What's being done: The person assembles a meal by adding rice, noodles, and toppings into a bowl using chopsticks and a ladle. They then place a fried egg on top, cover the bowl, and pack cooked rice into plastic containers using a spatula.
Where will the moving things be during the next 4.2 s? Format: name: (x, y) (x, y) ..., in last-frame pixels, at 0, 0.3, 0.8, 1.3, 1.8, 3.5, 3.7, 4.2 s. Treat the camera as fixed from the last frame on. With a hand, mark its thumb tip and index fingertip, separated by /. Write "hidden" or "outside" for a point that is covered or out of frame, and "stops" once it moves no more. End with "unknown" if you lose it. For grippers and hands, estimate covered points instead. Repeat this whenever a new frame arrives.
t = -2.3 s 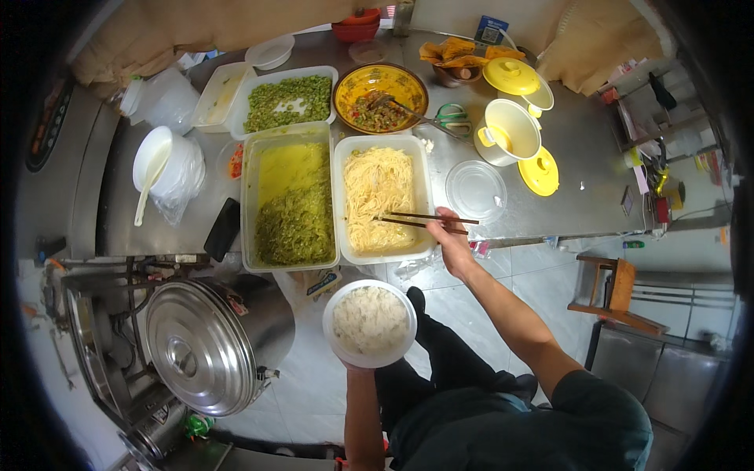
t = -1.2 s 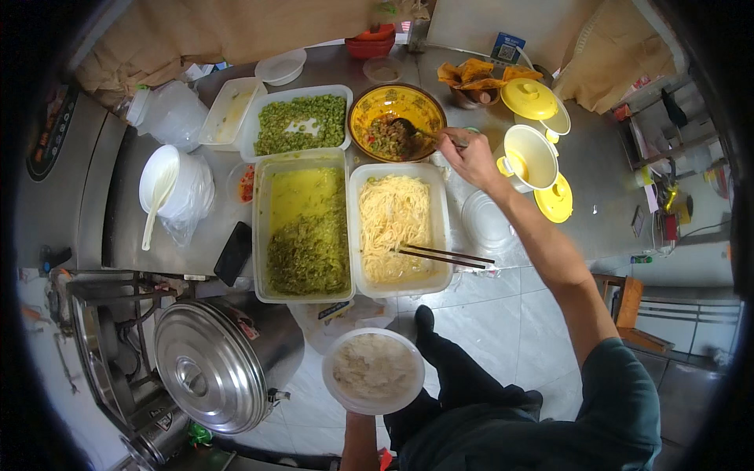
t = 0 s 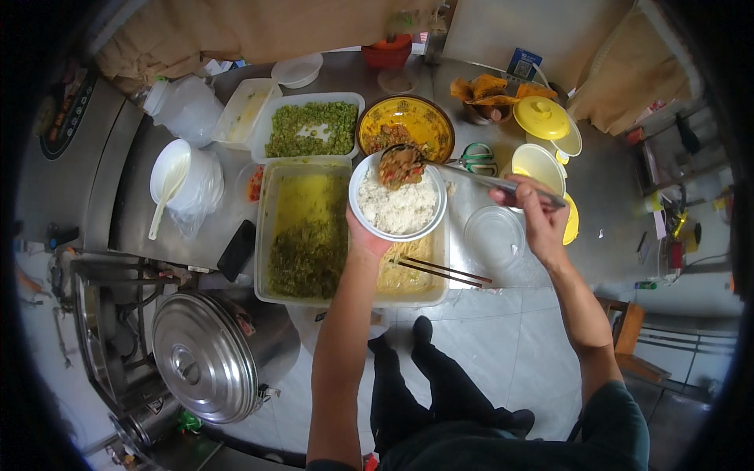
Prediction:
white plastic bowl of rice: (398, 197) (398, 209) (387, 215) (374, 259) (380, 231) (376, 252) (377, 254) (364, 252)
long metal ladle: (459, 172) (454, 190) (458, 137) (434, 149) (447, 141) (445, 150) (429, 150) (420, 153)
left hand: (357, 185)/(384, 168) (359, 193)/(388, 178) (346, 202)/(377, 185) (328, 253)/(358, 230) (336, 224)/(365, 202) (334, 245)/(363, 223) (335, 252)/(357, 231) (333, 267)/(340, 232)
right hand: (521, 187)/(506, 180) (495, 241)/(490, 226) (486, 160)/(478, 147) (464, 139)/(453, 144) (484, 144)/(473, 144) (453, 152)/(452, 147) (430, 152)/(427, 151) (445, 145)/(435, 155)

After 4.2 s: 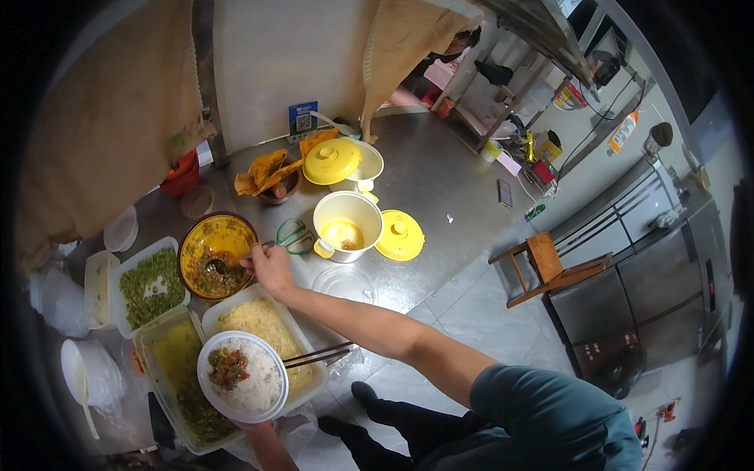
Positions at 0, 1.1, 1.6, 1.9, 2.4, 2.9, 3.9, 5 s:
white plastic bowl of rice: (243, 377) (236, 373) (220, 358) (219, 354) (236, 341) (237, 346) (235, 349) (242, 381)
long metal ladle: (240, 264) (241, 267) (250, 256) (253, 244) (250, 275) (261, 352) (279, 348) (243, 266)
left hand: (227, 402)/(215, 371) (203, 390)/(208, 361) (192, 377)/(194, 347) (195, 378)/(193, 343) (199, 353)/(211, 325) (203, 356)/(214, 329) (199, 361)/(209, 331) (208, 401)/(214, 372)
right hand: (252, 248)/(250, 260) (266, 251)/(259, 257) (278, 242)/(270, 247) (284, 232)/(275, 237) (339, 236)/(316, 241) (340, 354)/(318, 343) (379, 350)/(358, 356) (253, 251)/(255, 254)

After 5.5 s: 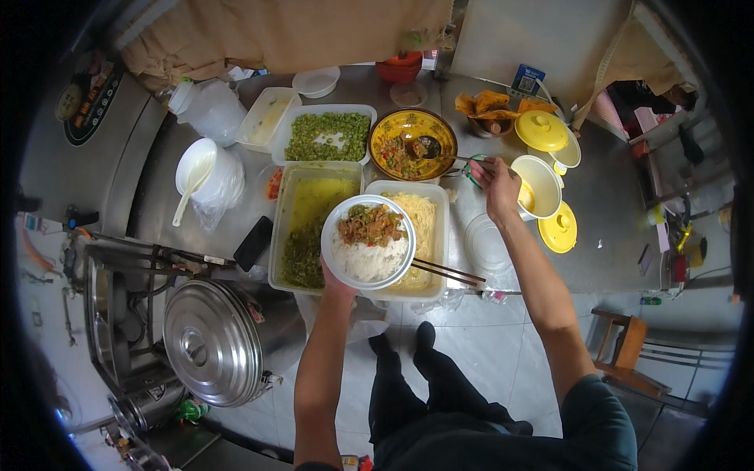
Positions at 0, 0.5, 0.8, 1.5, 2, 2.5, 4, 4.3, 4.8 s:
white plastic bowl of rice: (369, 241) (386, 226) (388, 231) (379, 239) (336, 298) (340, 383) hidden hidden (383, 314)
pair of dark wooden chopsticks: (442, 272) (442, 272) (442, 272) (442, 272) (442, 272) (431, 265) (427, 265) (433, 258) (459, 257)
long metal ladle: (457, 158) (443, 216) (456, 232) (460, 237) (438, 172) stops
left hand: (327, 236)/(349, 220) (348, 218)/(371, 203) (349, 223)/(372, 208) (338, 230)/(367, 213) (314, 296)/(339, 273) (302, 382)/(319, 356) unknown
right hand: (496, 157)/(484, 158) (514, 265)/(499, 246) (502, 290)/(495, 273) (510, 296)/(501, 280) (451, 190)/(442, 192) (467, 248)/(466, 242) (439, 253)/(428, 252) (444, 244)/(433, 246) (480, 239)/(466, 243)

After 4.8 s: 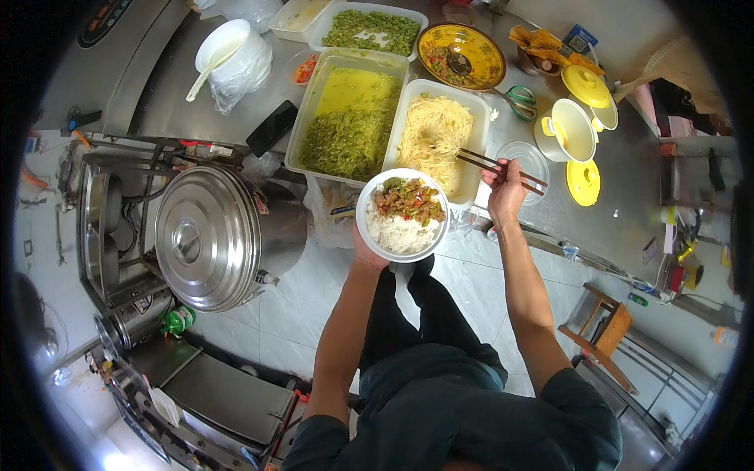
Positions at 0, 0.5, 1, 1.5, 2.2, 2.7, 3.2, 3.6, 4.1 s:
white plastic bowl of rice: (403, 215) (416, 189) (413, 191) (406, 191) (403, 183) (351, 218) (381, 211) (414, 188) (401, 189)
pair of dark wooden chopsticks: (495, 170) (518, 198) (528, 191) (522, 213) (536, 232) (492, 174) (498, 174) (527, 190) (529, 231)
left hand: (362, 207)/(387, 192) (373, 183)/(399, 167) (371, 180)/(398, 164) (366, 183)/(397, 162) (358, 183)/(382, 163) (315, 229)/(338, 201) (335, 213)/(360, 191) (373, 179)/(397, 164) (357, 184)/(384, 165)
right hand: (517, 160)/(501, 161) (539, 173)/(515, 182) (535, 164)/(516, 175) (528, 210)/(507, 206) (551, 223)/(529, 219) (501, 164)/(489, 160) (515, 165)/(498, 165) (562, 184)/(539, 182) (553, 220)/(531, 214)

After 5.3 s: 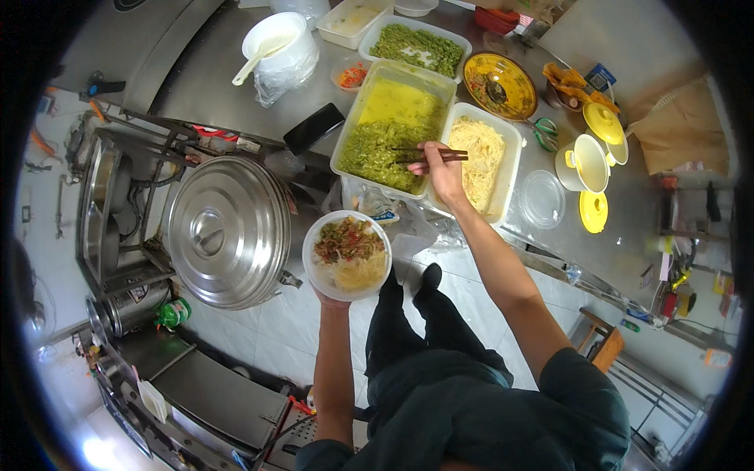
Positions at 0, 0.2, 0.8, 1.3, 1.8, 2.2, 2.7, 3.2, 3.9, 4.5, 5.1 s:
white plastic bowl of rice: (346, 256) (350, 242) (355, 215) (368, 192) (371, 193) (374, 194) (375, 197) (381, 204) (368, 217) hidden hidden
pair of dark wooden chopsticks: (429, 155) (440, 157) (455, 154) (446, 185) (438, 217) (432, 238) (443, 249) (443, 236) (513, 207) (477, 199) hidden
clear round plastic lid: (542, 199) (542, 199) (542, 199) (542, 199) (542, 199) (542, 199) (542, 199) (542, 199) (542, 199) (542, 199) (575, 225)
left hand: (312, 257)/(331, 237) (313, 243)/(333, 224) (316, 212)/(340, 195) (329, 186)/(352, 168) unknown
right hand: (431, 144)/(421, 147) (444, 142)/(433, 148) (472, 142)/(457, 145) (470, 164)/(449, 175) (460, 204)/(440, 209) (440, 230)/(426, 230) (461, 241)/(441, 239) (459, 222)/(438, 224) (538, 210)/(525, 206) (481, 252)/(512, 234) (568, 245)/(567, 237)

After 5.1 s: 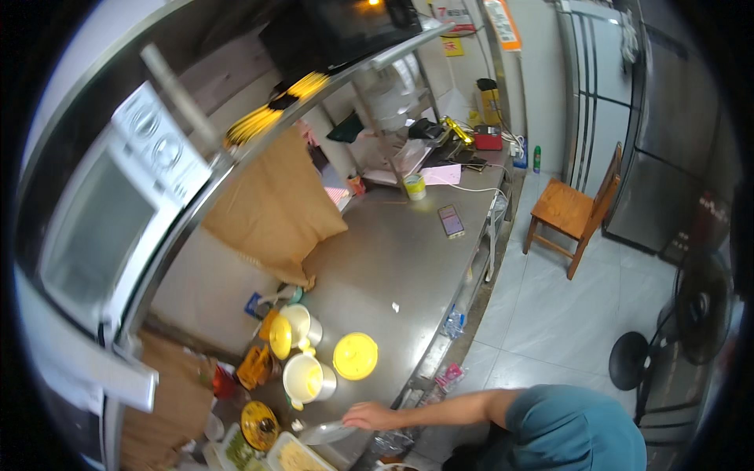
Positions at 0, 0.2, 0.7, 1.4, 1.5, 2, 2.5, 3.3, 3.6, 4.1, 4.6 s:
white plastic bowl of rice: hidden hidden (425, 341) (414, 321) (413, 323) (412, 325) (412, 318) (424, 319) (423, 314) (426, 314) (422, 322)
clear round plastic lid: (328, 432) (394, 394) (444, 312) (417, 280) (414, 293) (419, 304) (413, 311) (426, 311) (425, 306) (427, 306) (424, 314)
right hand: (357, 424)/(353, 421) (406, 382)/(405, 379) (450, 317)/(443, 318) (433, 292)/(430, 295) (434, 294)/(430, 300) (428, 292)/(427, 293) (418, 295)/(418, 295) (410, 310)/(401, 304) (423, 305)/(426, 292) (421, 303)/(423, 290) (411, 309)/(409, 299)

